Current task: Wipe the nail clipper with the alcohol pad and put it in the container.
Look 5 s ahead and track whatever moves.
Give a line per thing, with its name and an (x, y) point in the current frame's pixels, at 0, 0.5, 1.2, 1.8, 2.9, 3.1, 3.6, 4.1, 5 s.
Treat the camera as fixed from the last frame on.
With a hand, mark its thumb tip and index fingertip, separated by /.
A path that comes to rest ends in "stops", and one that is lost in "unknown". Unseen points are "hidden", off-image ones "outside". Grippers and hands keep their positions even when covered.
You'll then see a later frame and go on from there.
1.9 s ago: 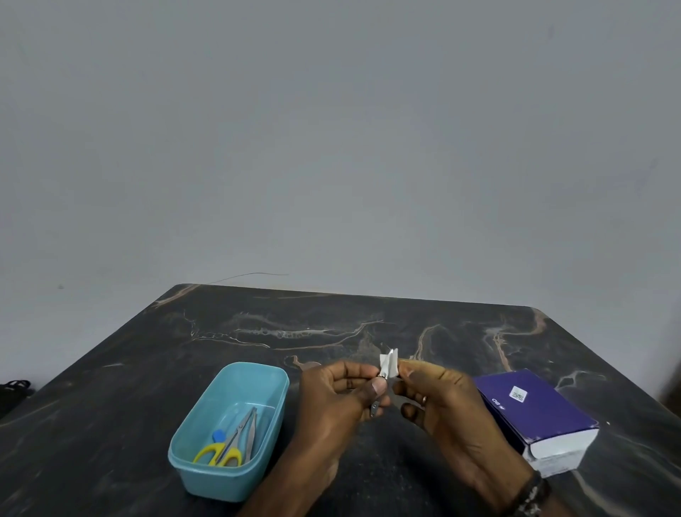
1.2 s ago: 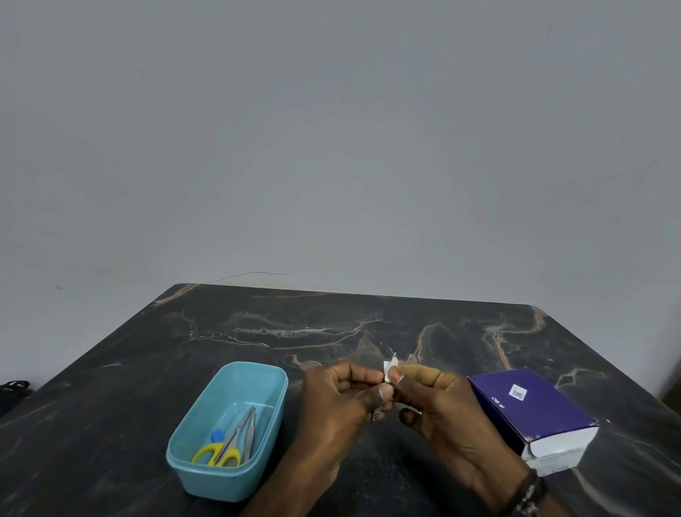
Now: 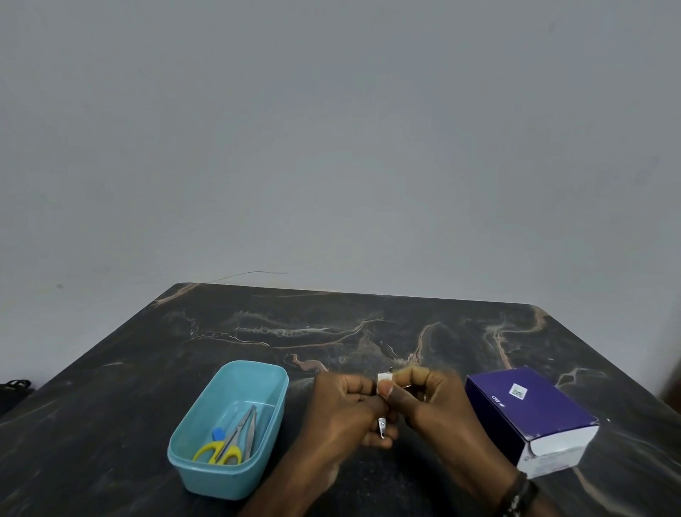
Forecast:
silver nail clipper: (382, 423) (383, 426) (383, 425) (382, 425) (383, 420) (382, 422) (382, 423) (387, 428) (370, 372)
white alcohol pad: (384, 378) (383, 382) (383, 380) (382, 379) (388, 369) (385, 375) (382, 377) (389, 372) (407, 355)
left hand: (388, 399)/(396, 401) (389, 402)/(397, 404) (387, 400)/(394, 397) (387, 400)/(395, 399) (392, 399)/(395, 400) (388, 399)/(395, 399) (386, 403)/(392, 401) (400, 405)/(397, 404) (390, 386)/(378, 378)
right hand: (379, 384)/(377, 388) (377, 387)/(378, 394) (376, 385)/(378, 394) (379, 385)/(378, 393) (383, 373)/(382, 390) (379, 380)/(381, 395) (377, 382)/(380, 398) (385, 374)/(385, 391) (407, 352)/(399, 363)

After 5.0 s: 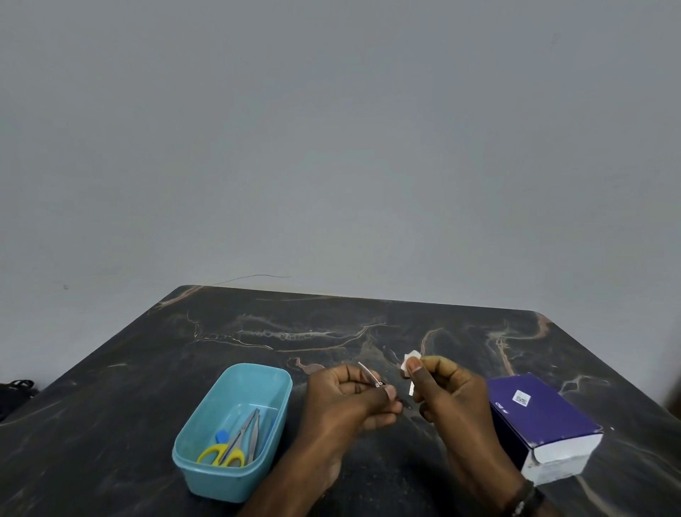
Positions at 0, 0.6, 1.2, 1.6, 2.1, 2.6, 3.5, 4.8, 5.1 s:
silver nail clipper: (373, 377) (372, 382) (408, 390) (393, 370) (393, 367) (384, 360) (395, 371) (394, 379) (401, 392)
white alcohol pad: (411, 360) (405, 363) (419, 353) (408, 361) (404, 367) (398, 369) (400, 370) (394, 371) (403, 371)
left hand: (394, 391)/(381, 383) (401, 380)/(385, 381) (407, 396)/(407, 401) (394, 380)/(395, 381) (397, 378)/(396, 380) (389, 371)/(389, 369) (397, 381)/(396, 380) (401, 393)/(397, 401) (409, 404)/(401, 411)
right hand: (410, 357)/(402, 368) (403, 364)/(397, 369) (420, 354)/(411, 358) (413, 358)/(400, 367) (406, 363)/(394, 371) (405, 363)/(392, 368) (404, 366)/(389, 369) (394, 373)/(382, 390) (401, 372)/(388, 385)

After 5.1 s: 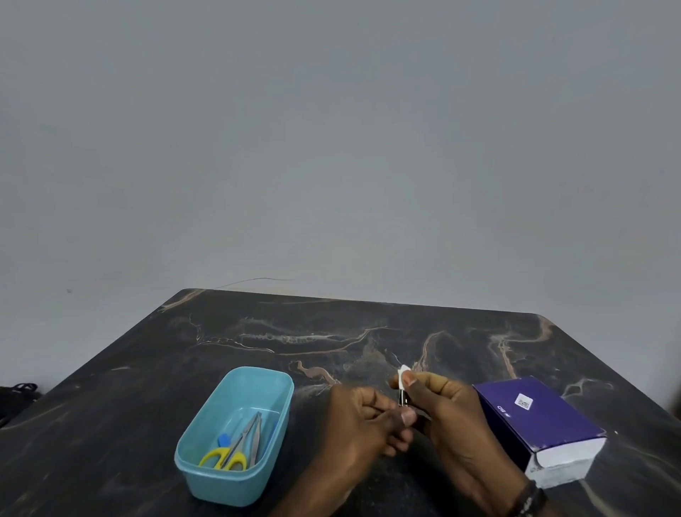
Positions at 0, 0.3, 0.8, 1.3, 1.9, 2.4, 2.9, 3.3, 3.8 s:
silver nail clipper: (402, 395) (394, 384) (395, 384) (404, 394) (402, 396) (402, 394) (401, 395) (401, 395) (396, 387)
left hand: (410, 407)/(403, 414) (401, 396)/(395, 405) (403, 395)/(395, 404) (415, 407)/(405, 415) (414, 408)/(405, 417) (415, 402)/(407, 416) (416, 402)/(411, 417) (416, 402)/(410, 419) (408, 396)/(403, 409)

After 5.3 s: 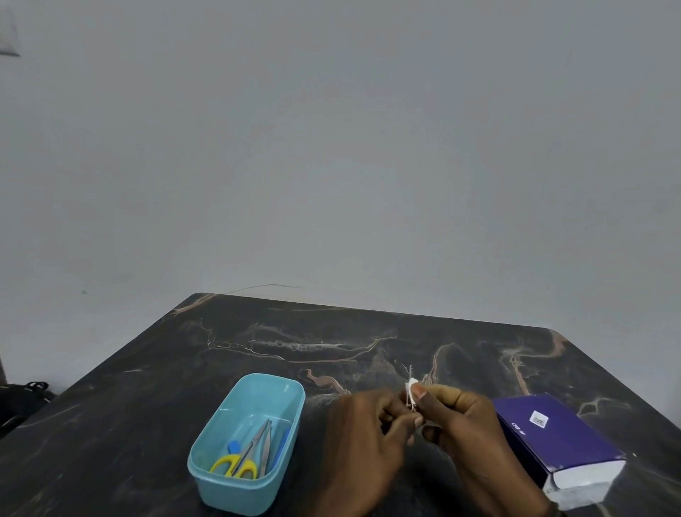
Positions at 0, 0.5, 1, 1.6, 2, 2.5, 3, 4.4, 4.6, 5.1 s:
silver nail clipper: (411, 400) (426, 406) (422, 399) (405, 383) (382, 395) (388, 384) (377, 389) (387, 403) (394, 406) (393, 405)
white alcohol pad: (412, 389) (425, 378) (431, 377) (423, 385) (386, 415) (389, 415) (391, 410) (390, 416) (395, 411) (395, 412)
left hand: (421, 414)/(411, 423) (433, 425)/(427, 436) (424, 407)/(422, 419) (392, 378)/(390, 391) (372, 376)/(373, 369) (397, 384)/(397, 363) (381, 374)/(381, 359) (393, 381)/(395, 383) (398, 381)/(401, 387) (399, 380)/(401, 391)
right hand: (412, 388)/(400, 398) (426, 380)/(411, 390) (430, 376)/(416, 387) (421, 382)/(415, 397) (386, 408)/(377, 416) (388, 412)/(373, 427) (392, 411)/(376, 420) (388, 410)/(375, 429) (392, 407)/(381, 426) (388, 405)/(382, 428)

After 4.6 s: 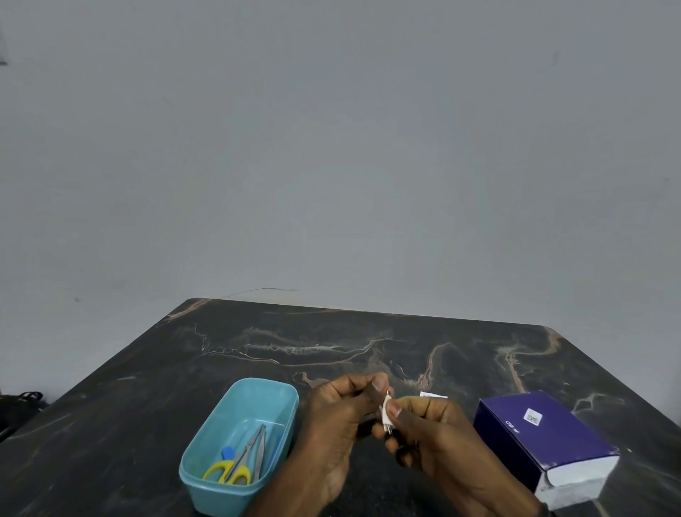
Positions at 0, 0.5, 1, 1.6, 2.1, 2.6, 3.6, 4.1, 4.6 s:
silver nail clipper: (386, 407) (386, 406) (377, 402) (369, 400) (376, 411) (381, 418) (377, 414) (374, 405) (336, 352)
white alcohol pad: (387, 413) (388, 413) (380, 421) (376, 433) (381, 421) (387, 419) (385, 409) (377, 421) (382, 416)
left hand: (390, 382)/(394, 388) (391, 381)/(394, 391) (381, 377)/(384, 387) (371, 373)/(370, 376) (384, 382)/(378, 382) (393, 387)/(385, 388) (382, 379)/(386, 386) (378, 374)/(383, 386) (332, 319)/(339, 324)
right hand: (385, 408)/(374, 428) (380, 407)/(375, 429) (368, 411)/(371, 437) (372, 422)/(368, 445) (377, 410)/(374, 435) (383, 407)/(376, 425) (383, 404)/(380, 424) (373, 412)/(372, 434) (379, 408)/(377, 427)

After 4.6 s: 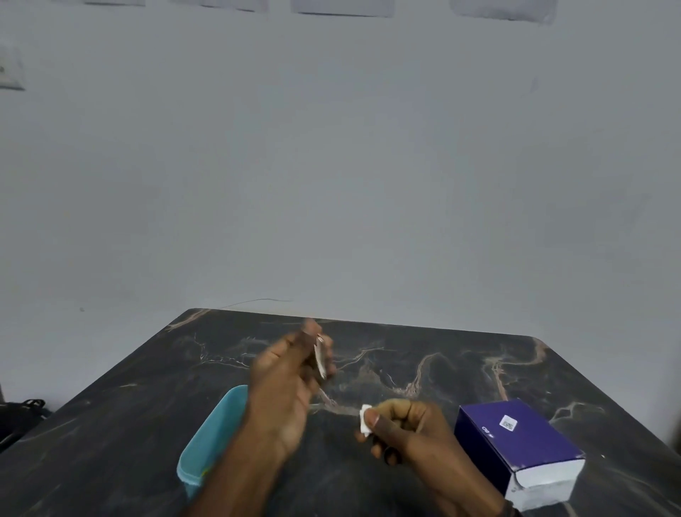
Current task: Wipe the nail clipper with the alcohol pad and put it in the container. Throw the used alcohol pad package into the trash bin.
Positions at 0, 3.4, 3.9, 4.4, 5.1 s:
silver nail clipper: (320, 360) (249, 460) stops
white alcohol pad: (365, 420) (393, 397) (396, 401) (387, 405) (384, 398)
small white alcohol pad wrapper: hidden (387, 390) (387, 392) (385, 404) (384, 396)
right hand: (362, 413)/(360, 431) (387, 397)/(387, 398) (379, 403)/(383, 399) (380, 408)/(385, 411) (389, 400)/(384, 396)

